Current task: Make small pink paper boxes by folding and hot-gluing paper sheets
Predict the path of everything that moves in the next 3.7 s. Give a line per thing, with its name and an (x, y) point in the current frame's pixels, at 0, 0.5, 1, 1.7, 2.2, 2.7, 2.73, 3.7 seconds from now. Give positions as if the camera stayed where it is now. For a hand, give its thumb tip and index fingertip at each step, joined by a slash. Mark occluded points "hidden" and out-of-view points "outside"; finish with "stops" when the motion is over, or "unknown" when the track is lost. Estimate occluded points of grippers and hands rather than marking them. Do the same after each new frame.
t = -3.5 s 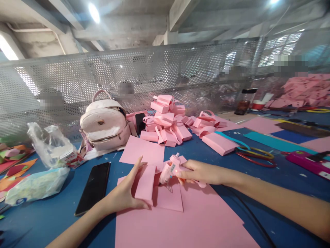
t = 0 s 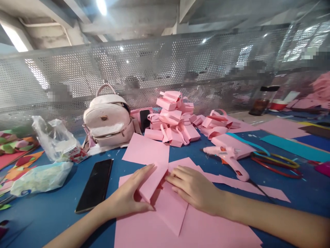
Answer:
left hand: (151, 209)/(155, 166) (151, 207)/(154, 166) (150, 203)/(153, 166) (150, 204)/(154, 166) (150, 198)/(155, 169) (143, 190)/(153, 169) (144, 190)/(153, 169) (146, 193)/(153, 168)
right hand: (172, 187)/(164, 181) (172, 188)/(165, 184) (170, 196)/(162, 184) (171, 198)/(160, 186) (170, 192)/(165, 180) (168, 195)/(164, 181) (168, 195)/(164, 181) (167, 202)/(156, 185)

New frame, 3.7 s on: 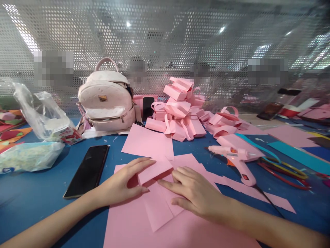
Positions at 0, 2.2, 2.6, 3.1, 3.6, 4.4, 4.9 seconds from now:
pink hot glue gun: (235, 155) (237, 158) (188, 172) (178, 171) (174, 173) (175, 172) (178, 175)
folded pink paper box: (159, 182) (159, 172) (156, 176) (160, 177) (160, 176) stops
left hand: (146, 187)/(156, 161) (139, 193)/(133, 201) (139, 187)/(135, 201) (142, 186)/(136, 200) (139, 191)/(137, 202) (141, 187)/(133, 198) (140, 188)/(135, 198)
right hand: (169, 201)/(156, 179) (243, 178)/(255, 191) (191, 191)/(209, 203) (180, 190)/(194, 197) (177, 190)/(189, 205) (180, 189)/(193, 204) (183, 192)/(198, 208)

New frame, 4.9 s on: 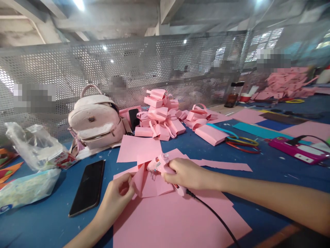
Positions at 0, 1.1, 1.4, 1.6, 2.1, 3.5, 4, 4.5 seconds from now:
pink hot glue gun: (163, 165) (169, 161) (165, 164) (164, 165) (166, 165) (198, 145) (198, 142) (198, 140)
left hand: (136, 184)/(133, 193) (135, 182)/(131, 192) (136, 184)/(132, 192) (135, 186)/(131, 193) (135, 187)/(133, 193) (144, 195)/(152, 191) (144, 193)/(151, 190) (150, 199)/(159, 192)
right hand: (167, 176)/(178, 182) (169, 174)/(176, 178) (167, 176)/(177, 181) (167, 176)/(176, 181) (169, 175)/(179, 182) (193, 149)/(207, 159) unknown

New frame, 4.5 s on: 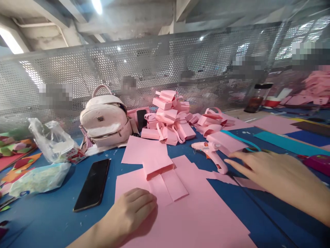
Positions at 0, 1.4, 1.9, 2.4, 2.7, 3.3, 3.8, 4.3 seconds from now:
left hand: (151, 210)/(160, 203) (144, 198)/(153, 191) (143, 199)/(153, 190) (146, 202)/(153, 190) (147, 204)/(153, 190) (141, 204)/(155, 191) (142, 206)/(154, 197) (140, 208)/(154, 197)

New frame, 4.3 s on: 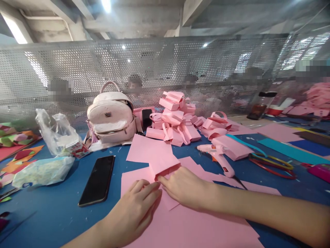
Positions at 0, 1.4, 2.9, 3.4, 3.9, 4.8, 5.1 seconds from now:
right hand: (174, 183)/(167, 186) (173, 192)/(167, 179) unknown

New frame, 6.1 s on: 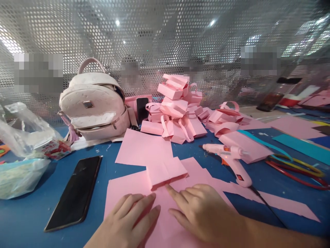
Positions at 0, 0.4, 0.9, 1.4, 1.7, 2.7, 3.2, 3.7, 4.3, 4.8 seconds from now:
folded pink paper box: (169, 183) (169, 183) (169, 184) (169, 184) (169, 184) (170, 185) (169, 184) (172, 186) (172, 198) (174, 194)
left hand: (150, 228)/(158, 207) (152, 231)/(159, 207) (150, 226)/(159, 206) (147, 222)/(159, 207) (145, 221)/(159, 207) (138, 220)/(160, 208) (141, 221)/(159, 208) (137, 227)/(161, 211) (142, 202)/(153, 178) (163, 190)/(160, 160)
right hand: (170, 205)/(166, 185) (177, 208)/(170, 193) (181, 209)/(178, 183) (179, 214)/(171, 187) (186, 216)/(175, 190) (214, 211)/(185, 191) unknown

